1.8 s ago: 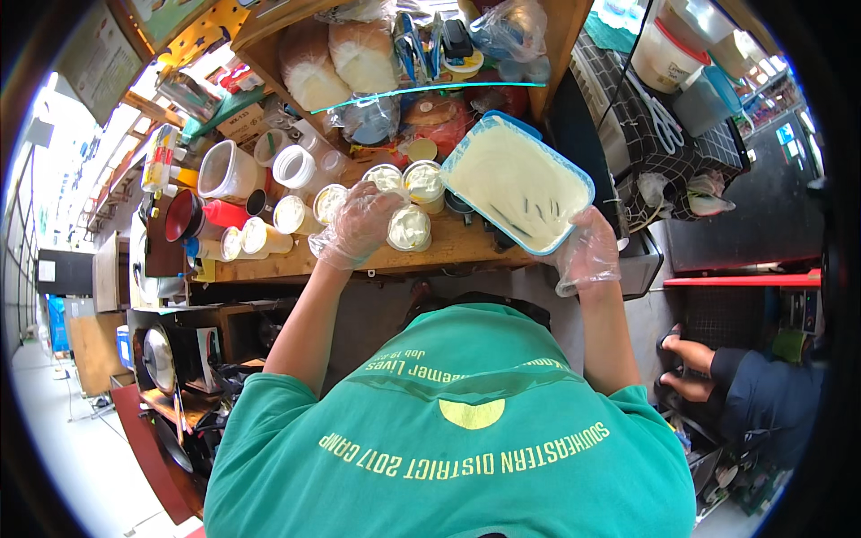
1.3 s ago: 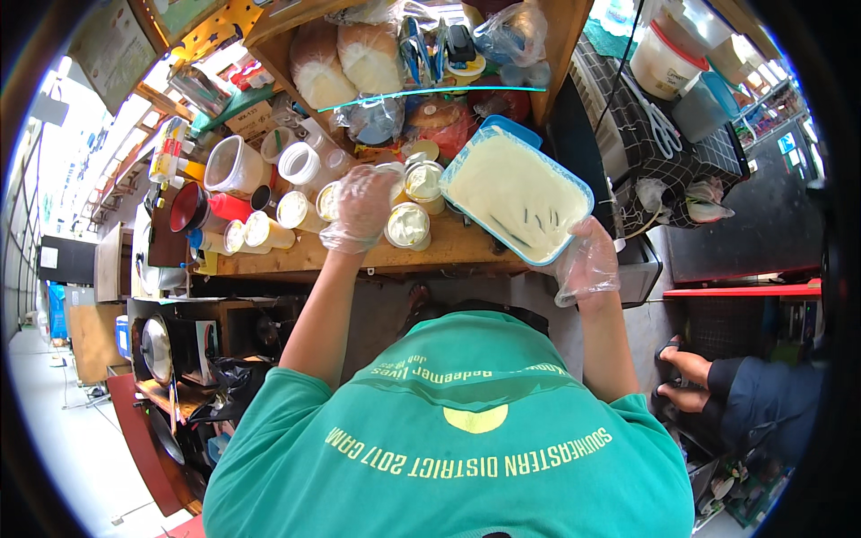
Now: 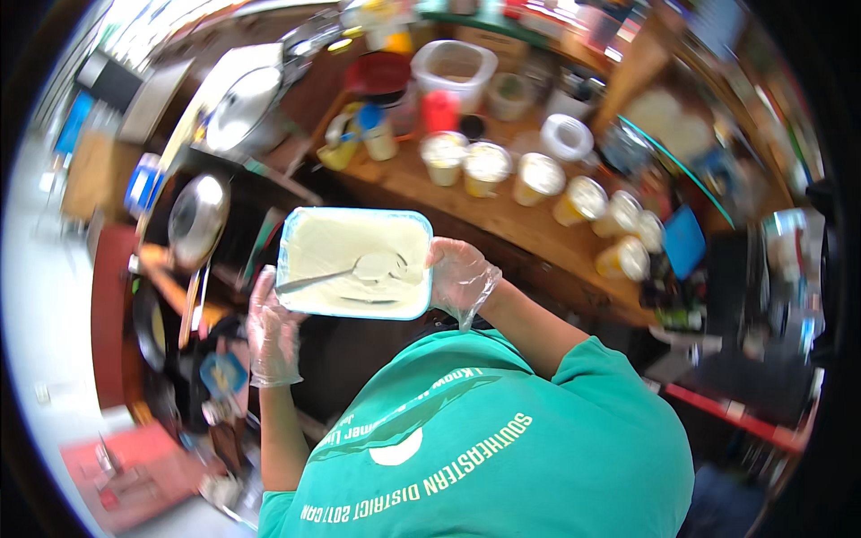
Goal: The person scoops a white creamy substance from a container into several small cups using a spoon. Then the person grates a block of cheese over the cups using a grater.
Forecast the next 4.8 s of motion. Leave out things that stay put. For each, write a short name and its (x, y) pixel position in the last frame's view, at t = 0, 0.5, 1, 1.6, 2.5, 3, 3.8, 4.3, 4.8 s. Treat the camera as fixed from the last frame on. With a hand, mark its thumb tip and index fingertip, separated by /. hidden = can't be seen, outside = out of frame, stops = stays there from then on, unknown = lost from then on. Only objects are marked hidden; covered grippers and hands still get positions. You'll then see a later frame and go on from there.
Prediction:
blue rectangular tub of white cream: (355, 262) (292, 393) (238, 459) (225, 452) (209, 451) (209, 451) (209, 451) hidden hidden
metal spoon: (336, 274) (292, 411) (240, 471) hidden hidden hidden hidden hidden hidden
small block of cheese: hidden hidden hidden hidden hidden (193, 382) (161, 326) (203, 263) (266, 271)
left hand: (268, 313)/(270, 266) (280, 446)/(283, 423) (241, 487)/(247, 480) (230, 472)/(234, 477) (238, 367)/(234, 359) (193, 378)/(193, 382) (151, 339)/(164, 313) (192, 278)/(212, 263) (257, 287)/(269, 259)
right hand: (426, 248)/(391, 250) (284, 363)/(292, 367) (240, 391)/(250, 383) (236, 376)/(247, 369) (307, 346)/(324, 329) (396, 272)/(407, 265) (466, 269)/(466, 267) (352, 256)/(354, 261) (621, 185)/(611, 193)

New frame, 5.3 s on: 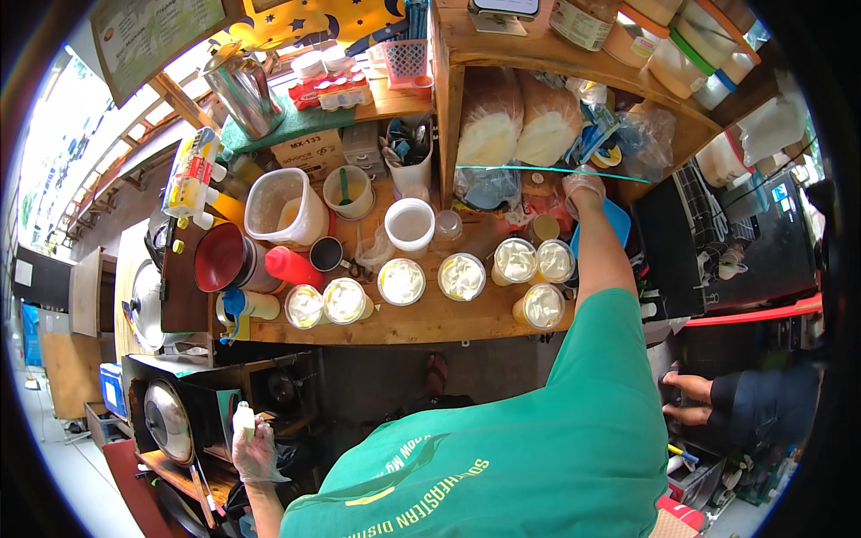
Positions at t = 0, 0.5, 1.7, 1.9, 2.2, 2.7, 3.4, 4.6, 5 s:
small block of cheese: (243, 421) (247, 402) (243, 390) (242, 397) (245, 408) (248, 395) (260, 387) hidden hidden
small metal hand grater: hidden hidden hidden hidden hidden hidden (603, 210) (383, 380) (356, 363)
shallow red bowl: hidden hidden hidden hidden hidden hidden (608, 201) (346, 393) (324, 374)
left hand: (240, 433)/(243, 408) (241, 414)/(248, 394) (238, 400)/(244, 378) (237, 408)/(241, 387) (241, 415)/(246, 395) (241, 406)/(249, 383) (242, 376)/(255, 363) (303, 323)/(316, 281) (285, 326)/(290, 295)
right hand: (569, 177)/(578, 177) (567, 173)/(571, 173) (572, 179)/(577, 180) (570, 180)/(573, 183) (563, 174)/(571, 171) (580, 185)/(582, 183) (610, 228)/(608, 224) (391, 415)/(390, 411) (361, 392)/(366, 388)

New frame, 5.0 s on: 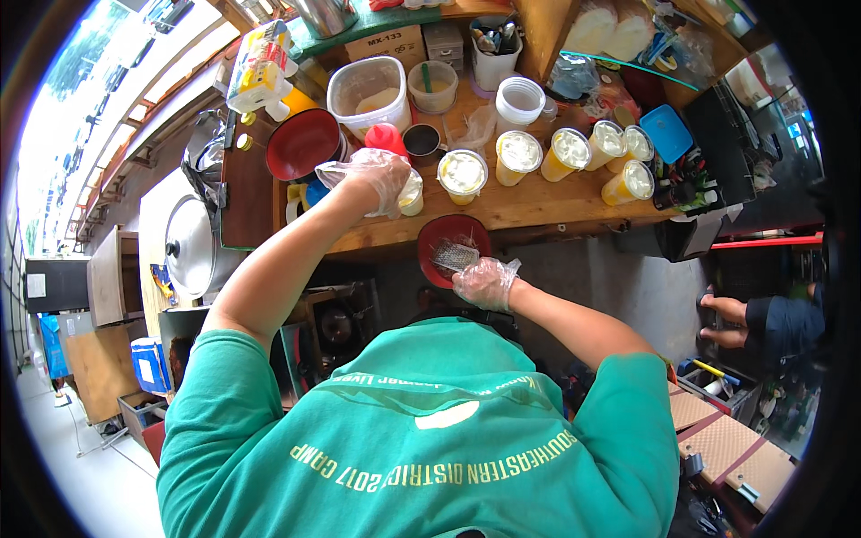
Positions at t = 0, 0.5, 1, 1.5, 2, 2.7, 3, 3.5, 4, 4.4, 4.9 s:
small block of cheese: hidden hidden hidden hidden hidden hidden (370, 236) (376, 198) (383, 198) (381, 202) (376, 203)
small metal hand grater: (456, 257) (409, 209) (412, 216) (427, 241) (430, 253) (454, 257) (420, 234) (410, 193) (411, 192) (400, 196) (388, 200)
shallow red bowl: (453, 249) (406, 204) (407, 207) stops
cream-topped plastic cup: (409, 192) (376, 195) (382, 198) (408, 204) (416, 201) (406, 199) stops
left hand: (388, 213)/(389, 180) (358, 221)/(346, 189) (369, 222)/(356, 191) (392, 228)/(385, 197) (403, 230)/(396, 196) (384, 181)/(375, 167) (384, 205)/(393, 201) (396, 207)/(369, 173) (413, 213)/(391, 173) (395, 199)/(372, 186) (382, 191)/(368, 187)
right hand: (465, 288)/(469, 284) (417, 240)/(415, 234) (437, 231)/(437, 197) (451, 268)/(456, 232) (469, 282)/(465, 244) (504, 284)/(490, 258) (450, 282)/(439, 267) (405, 230)/(413, 237) (408, 231)/(413, 223) (399, 260)/(387, 227) (395, 258)/(389, 228)

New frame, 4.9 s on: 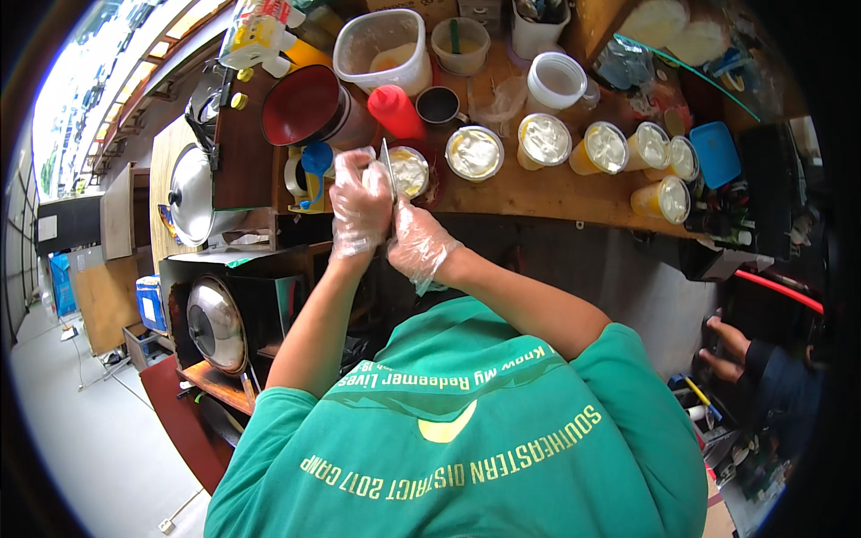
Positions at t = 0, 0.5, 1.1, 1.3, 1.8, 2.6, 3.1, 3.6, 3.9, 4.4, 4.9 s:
small block of cheese: (373, 176) hidden hidden hidden hidden hidden hidden hidden hidden (369, 170) (390, 160)
small metal hand grater: (389, 172) (387, 182) (396, 184) (394, 180) (399, 174) (396, 174) (392, 178) (389, 172) (384, 174) (395, 192) (399, 200)
left hand: (380, 165)/(367, 158) (368, 126)/(352, 120) (384, 134)/(370, 124) (374, 132)/(362, 125) (384, 141)/(373, 131) (385, 134)/(372, 125) (382, 120)/(364, 113) (377, 140)/(359, 133) (366, 121)/(353, 123) (383, 137)/(382, 105) (412, 136)/(409, 105)
right hand: (388, 236)/(386, 202) (390, 239)/(386, 232) (394, 242)/(394, 241) (395, 237)/(394, 228) (394, 236)/(390, 238) (393, 236)/(393, 235) (394, 244)/(395, 238) (383, 241)/(384, 237) (383, 245)/(390, 232) (441, 227)/(433, 215) (447, 233)/(445, 230)

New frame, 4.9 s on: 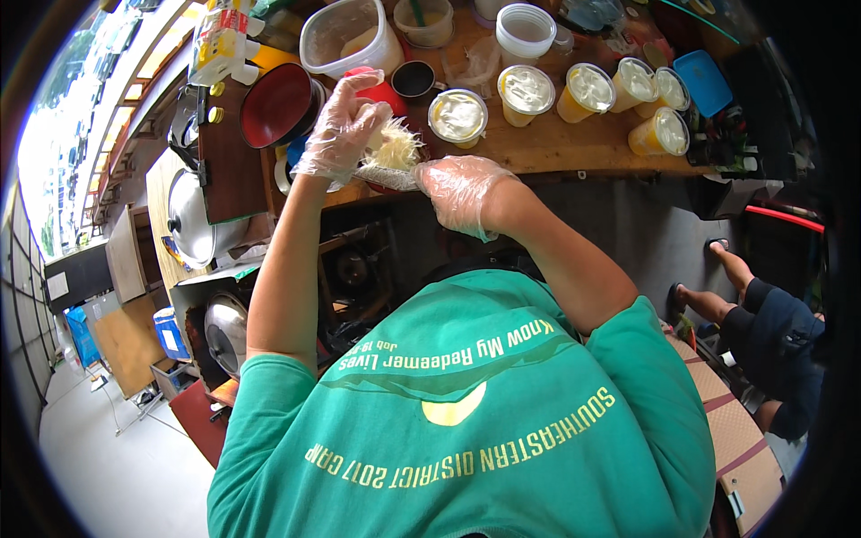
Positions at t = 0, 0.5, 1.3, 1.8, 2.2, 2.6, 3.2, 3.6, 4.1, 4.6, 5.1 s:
small block of cheese: (373, 139) (365, 144) (352, 152) hidden hidden hidden hidden hidden hidden hidden hidden
small metal hand grater: (389, 176) (392, 178) (399, 160) (403, 186) (409, 189) (415, 203) (413, 215) (421, 215) (447, 232) (457, 226) (516, 214)
cream-topped plastic cup: (393, 147) (393, 147) (393, 147) (393, 147) (393, 147) (393, 147) (393, 147) (393, 147) (398, 158) (387, 156) (477, 140)
left hand: (389, 110)/(381, 82) (375, 123)/(371, 97) (353, 136)/(353, 112) (348, 139)/(359, 125) (368, 148)/(387, 124) (387, 164)/(397, 145) (377, 143)/(383, 137) (365, 165)/(375, 120) (373, 154)/(415, 131) (359, 176)/(402, 129) (435, 169)/(488, 107)
right hand: (444, 200)/(442, 199) (449, 201)/(445, 199) (441, 165)/(446, 170) (455, 189)/(455, 189) (465, 202)/(457, 194) (473, 220)/(461, 210) (471, 235)/(453, 219) (475, 237)/(458, 214) (497, 258)/(485, 239) (507, 253)/(492, 231) (563, 236)/(547, 217)

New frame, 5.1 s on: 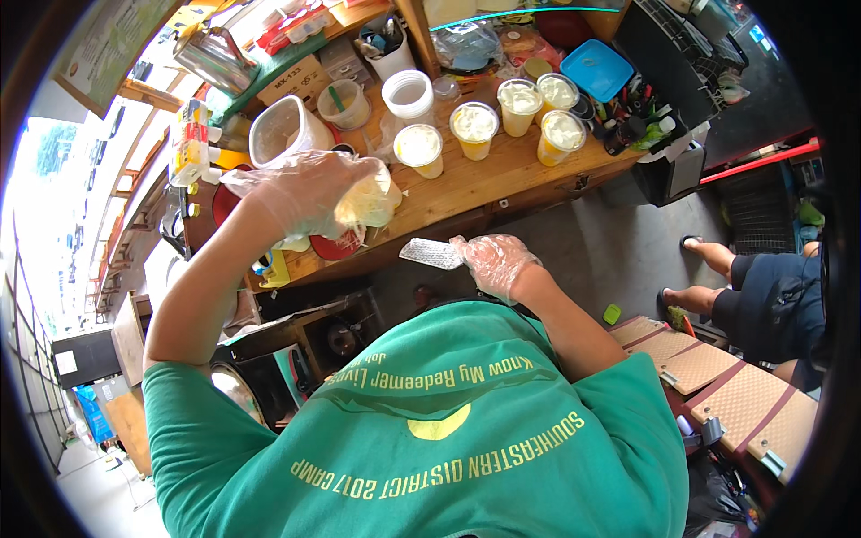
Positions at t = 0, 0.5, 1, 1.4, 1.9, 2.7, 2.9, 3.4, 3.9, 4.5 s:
small metal hand grater: (433, 253) (511, 232) (520, 218) (519, 217) (507, 232) (466, 235) (468, 228) (446, 225) (434, 232) (322, 218)
cream-topped plastic cup: (367, 199) (519, 162) (516, 152) (524, 148) stops
cream-topped plastic cup: (370, 185) (370, 185) (370, 185) (370, 185) (382, 185) (378, 186) (357, 184) (330, 223) (327, 224) (316, 227)
left hand: (338, 229)/(371, 171) (504, 183)/(522, 140) (503, 173)/(517, 129) (509, 174)/(523, 114) (367, 216)/(376, 147) (362, 205)/(382, 162) (340, 210)/(356, 158) (318, 243)/(329, 199) (319, 247)/(325, 192) (292, 226)/(290, 210)
right hand: (478, 261)/(464, 249) (550, 245)/(540, 237) (557, 231)/(548, 224) (558, 226)/(544, 216) (550, 239)/(533, 226) (506, 251)/(494, 231) (507, 247)/(494, 225) (489, 235)/(476, 219) (477, 238)/(461, 221) (343, 256)/(344, 238)

